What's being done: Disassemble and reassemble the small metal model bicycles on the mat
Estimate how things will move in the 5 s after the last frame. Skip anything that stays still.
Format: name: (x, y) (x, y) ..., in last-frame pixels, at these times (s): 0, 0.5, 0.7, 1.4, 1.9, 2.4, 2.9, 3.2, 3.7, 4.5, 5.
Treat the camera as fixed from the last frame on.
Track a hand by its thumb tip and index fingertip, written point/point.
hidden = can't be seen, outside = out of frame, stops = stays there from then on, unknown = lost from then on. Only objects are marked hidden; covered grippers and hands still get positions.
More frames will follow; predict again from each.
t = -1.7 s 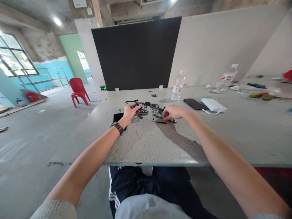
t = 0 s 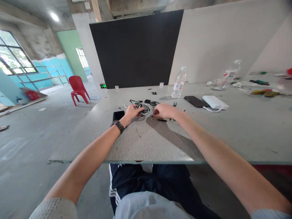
right hand: (156, 117)/(155, 118) (156, 118)/(155, 118) (156, 118)/(155, 118) (150, 111)/(151, 113) (148, 112)/(149, 113) (148, 110)/(148, 111) (148, 108)/(148, 109) (147, 108)/(148, 109) (146, 108)/(149, 107) (147, 111)/(149, 111) (148, 108)/(148, 109)

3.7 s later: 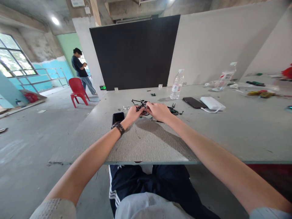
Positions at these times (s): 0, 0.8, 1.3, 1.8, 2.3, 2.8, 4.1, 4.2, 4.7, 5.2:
left hand: (145, 108)/(144, 110) (144, 108)/(143, 111) (144, 108)/(143, 111) (144, 108)/(143, 111) (143, 107)/(142, 111) (145, 106)/(144, 109) (150, 110)/(144, 104) stops
right hand: (145, 109)/(148, 109) (146, 113)/(148, 112) (147, 110)/(147, 110) (146, 109)/(147, 109) (147, 108)/(147, 108) (150, 106)/(148, 107) (150, 102)/(149, 103) (151, 102)/(149, 103) (152, 102)/(150, 103) (153, 99)/(153, 102)

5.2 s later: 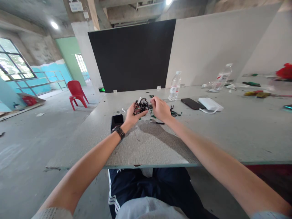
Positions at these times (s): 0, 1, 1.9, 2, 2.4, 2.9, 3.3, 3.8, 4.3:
black model bicycle frame: (142, 105) (146, 108) (144, 113) (143, 113) (143, 113) (143, 112) (146, 105) (144, 102) (143, 104)
left hand: (149, 111)/(143, 106) (152, 124)/(150, 105) (143, 105)/(146, 105) (143, 105)/(146, 105) (142, 105)/(143, 105) (143, 104)/(144, 104) (142, 104)/(138, 97) (139, 102)/(142, 105) (138, 105)/(140, 106)
right hand: (152, 101)/(151, 104) (148, 99)/(151, 103) (145, 105)/(146, 106) (145, 105)/(146, 107) (144, 106)/(145, 107) (144, 105)/(146, 105) (144, 105)/(145, 105) (142, 111)/(143, 108) (149, 104)/(145, 104)

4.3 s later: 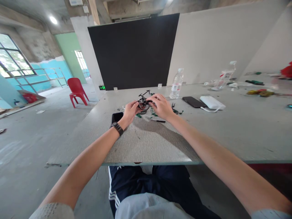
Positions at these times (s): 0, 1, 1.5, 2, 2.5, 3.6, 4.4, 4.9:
black model bicycle frame: (144, 102) (146, 107) (146, 107) (146, 108) (145, 108) (142, 103) (144, 105) (145, 107)
right hand: (150, 102)/(146, 102) (150, 108)/(152, 108) (150, 109)/(151, 110) (149, 112)/(152, 110) (149, 112)/(152, 111) (141, 109)/(143, 109) (144, 107)/(143, 108) (145, 108)/(144, 108)

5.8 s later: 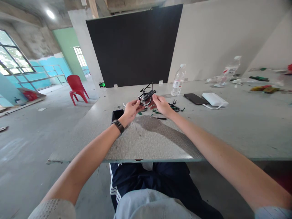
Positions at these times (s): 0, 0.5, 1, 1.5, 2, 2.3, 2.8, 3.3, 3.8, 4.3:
black model bicycle frame: (146, 97) (148, 97) (149, 97) (148, 100) (145, 100) (143, 100) (134, 98) (134, 99) stops
left hand: (140, 100)/(143, 101) (142, 101)/(145, 102) (143, 101)/(145, 102) (143, 102)/(141, 102) (145, 104)/(143, 103) (147, 106)/(143, 107) (138, 101)/(137, 100) (140, 100)/(137, 99) stops
right hand: (151, 93)/(149, 101) (147, 103)/(148, 102) (146, 103)/(148, 102) (149, 98)/(150, 100) (146, 103)/(147, 100) (148, 101)/(148, 98) (160, 103)/(155, 103) (169, 109)/(165, 107) (162, 107)/(156, 105) (159, 105)/(159, 106)

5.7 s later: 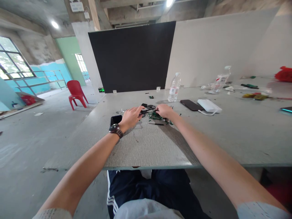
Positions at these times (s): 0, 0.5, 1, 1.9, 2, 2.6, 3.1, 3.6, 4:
black model bicycle frame: (141, 113) (143, 111) (144, 110) (140, 108) (140, 107) (139, 107) (138, 107) (135, 106) (135, 108)
small thin black bicycle part: hidden hidden hidden (158, 107) (159, 107) (159, 106) (158, 106) (155, 106) (147, 108)
left hand: (143, 116)/(145, 109) (143, 114)/(148, 112) (144, 114)/(145, 109) (142, 112)/(139, 107) (142, 112)/(139, 107) (142, 111)/(139, 108) (141, 111)/(138, 108) (139, 107)/(138, 108) (138, 106)/(138, 108)
right hand: (156, 112)/(156, 112) (157, 110)/(156, 111) (158, 108)/(156, 109) (158, 109)/(157, 107) (158, 110)/(157, 105) (159, 108)/(156, 104) (160, 108)/(155, 104) (153, 106)/(151, 106) (147, 109)/(145, 108)

